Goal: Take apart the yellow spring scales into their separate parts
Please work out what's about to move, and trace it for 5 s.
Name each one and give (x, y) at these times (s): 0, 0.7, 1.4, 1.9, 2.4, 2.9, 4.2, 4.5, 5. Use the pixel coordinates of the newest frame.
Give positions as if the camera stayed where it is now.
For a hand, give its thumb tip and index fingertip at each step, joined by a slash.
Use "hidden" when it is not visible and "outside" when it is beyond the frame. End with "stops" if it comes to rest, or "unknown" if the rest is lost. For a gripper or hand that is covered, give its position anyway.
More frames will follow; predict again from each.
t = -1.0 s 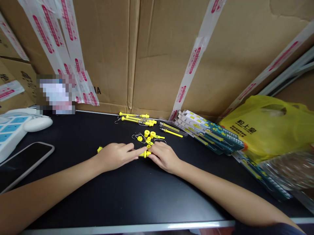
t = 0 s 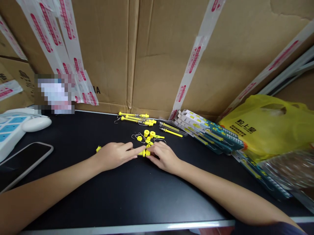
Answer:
small yellow round nut: (148, 153) (148, 153) (148, 153) (148, 152) (148, 152) (148, 152) (148, 152) (149, 153) (157, 172)

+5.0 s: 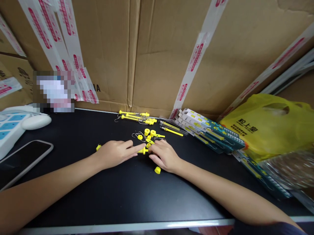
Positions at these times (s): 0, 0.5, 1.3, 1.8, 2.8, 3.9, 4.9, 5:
metal wire hanging ring: hidden hidden hidden hidden (145, 147) (143, 154) (146, 161) (146, 161)
yellow flanged end sleeve: (142, 151) (142, 150) (138, 145) (141, 151) (141, 144) (141, 148) (143, 153) (143, 153)
flat yellow threaded adjuster stem: hidden hidden (145, 145) (147, 151) hidden hidden hidden hidden
left hand: (135, 154)/(144, 146) (134, 152)/(143, 144) (134, 149)/(130, 145) (135, 155)/(135, 150) (136, 148)/(136, 143) (135, 151)/(136, 148) (139, 156)/(135, 157) (139, 156)/(134, 156)
right hand: (149, 155)/(150, 155) (147, 162)/(154, 163) (137, 143)/(141, 141) (144, 159)/(143, 149) (139, 152)/(139, 156) (146, 151)/(145, 148) (147, 154)/(141, 153) (147, 153)/(140, 152)

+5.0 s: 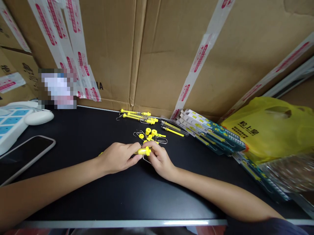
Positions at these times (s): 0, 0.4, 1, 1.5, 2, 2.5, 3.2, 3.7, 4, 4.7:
yellow spring scale with rod, spring and hook: (127, 153) (127, 151) (127, 151) (118, 144) (116, 141) (114, 142) (118, 149) (119, 149) (118, 147) (111, 145)
metal wire hanging ring: (147, 159) (147, 156) (146, 157) (146, 152) (146, 148) (136, 147) hidden hidden hidden hidden
yellow flanged end sleeve: (144, 151) (145, 149) (144, 150) (139, 139) (138, 136) (138, 140) (144, 150) (145, 150) (148, 146) (148, 153)
left hand: (140, 154)/(135, 154) (140, 152)/(136, 151) (139, 153)/(135, 154) (135, 143)/(136, 138) (133, 141)/(134, 136) (132, 144)/(134, 139) (137, 153)/(141, 148) (137, 153)/(140, 148) (135, 150)/(139, 146) (132, 148)/(134, 145)
right hand: (148, 151)/(141, 150) (148, 149)/(141, 147) (147, 149)/(141, 149) (148, 144)/(144, 142) (146, 143)/(145, 141) (136, 140)/(134, 137) (147, 156)/(146, 146) (145, 156)/(147, 150) (148, 149)/(149, 146) (150, 157)/(145, 153)

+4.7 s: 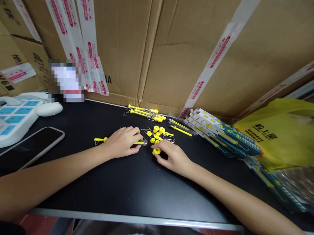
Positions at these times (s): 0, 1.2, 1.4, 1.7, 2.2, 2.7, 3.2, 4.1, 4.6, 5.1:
yellow flanged end sleeve: (156, 151) (159, 147) (159, 145) (157, 147) (154, 150) (156, 148) (155, 148) (157, 124) (152, 124) (152, 124)
clear plastic scale tube: (137, 142) (128, 141) stops
left hand: (140, 145)/(141, 142) (145, 159)/(141, 158) (151, 177)/(144, 171) (152, 179)/(145, 171) (154, 181)/(146, 173) (154, 172)/(145, 168) (149, 152)/(148, 151) (143, 143)/(143, 144) (143, 138)/(143, 138) (150, 135)/(149, 136)
right hand: (158, 155)/(153, 150) (158, 148)/(157, 145) (159, 143)/(159, 143) (157, 146)/(158, 145) (154, 149)/(155, 148) (156, 147)/(156, 146) (155, 149)/(156, 145) (158, 126)/(156, 122) (150, 126)/(151, 121) (168, 141)/(166, 136)

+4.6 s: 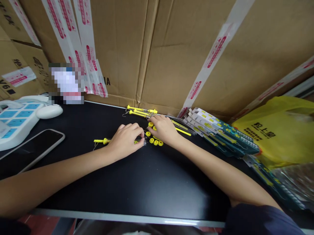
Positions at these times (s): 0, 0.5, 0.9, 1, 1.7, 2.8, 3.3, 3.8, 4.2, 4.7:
yellow spring scale with rod, spring and hook: (108, 141) (108, 141) (108, 141) (120, 141) (132, 148) (138, 144) stops
clear plastic scale tube: (126, 142) (126, 142) (126, 142) (135, 142) (144, 151) (171, 134) (182, 119) (180, 126) (182, 128) (183, 129)
flat yellow threaded adjuster stem: hidden hidden hidden (137, 142) (148, 151) (159, 139) (155, 142) (150, 145) (149, 145) (147, 145)
left hand: (142, 139)/(141, 139) (149, 136)/(148, 136) (145, 136)/(143, 135) (140, 142)/(140, 137) (146, 153)/(149, 150) (147, 148)/(148, 142) (147, 145)/(146, 146) (146, 145)/(146, 146) (145, 145)/(146, 144) (145, 144)/(147, 141)
right hand: (149, 126)/(150, 121) (167, 141)/(165, 136) (163, 145)/(160, 141) (162, 145)/(160, 142) (156, 158)/(154, 150) (171, 138)/(170, 134) (184, 123)/(182, 122) (176, 132)/(173, 127) (176, 130)/(176, 125) (169, 138)/(165, 134)

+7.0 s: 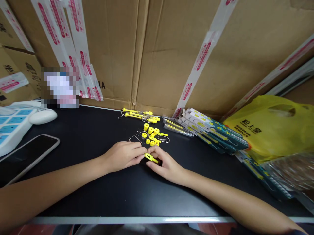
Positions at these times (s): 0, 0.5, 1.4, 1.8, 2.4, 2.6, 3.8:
yellow spring scale with rod, spring and hook: (134, 153) (133, 153) (134, 151) (134, 151) (129, 142) (129, 139) (139, 151)
flat yellow threaded adjuster stem: (152, 158) (151, 156) (149, 153) (151, 154) (146, 141) (145, 140) (136, 134)
left hand: (142, 154)/(141, 156) (142, 154)/(141, 155) (140, 153)/(140, 154) (141, 154)/(141, 154) (137, 140)/(139, 137) (136, 138)/(137, 136) (140, 153)/(151, 139)
right hand: (148, 162)/(148, 157) (149, 158)/(151, 160) (151, 154)/(151, 163) (152, 151)/(154, 166) (149, 143)/(150, 144) (140, 141)/(142, 142) (143, 153)/(144, 150)

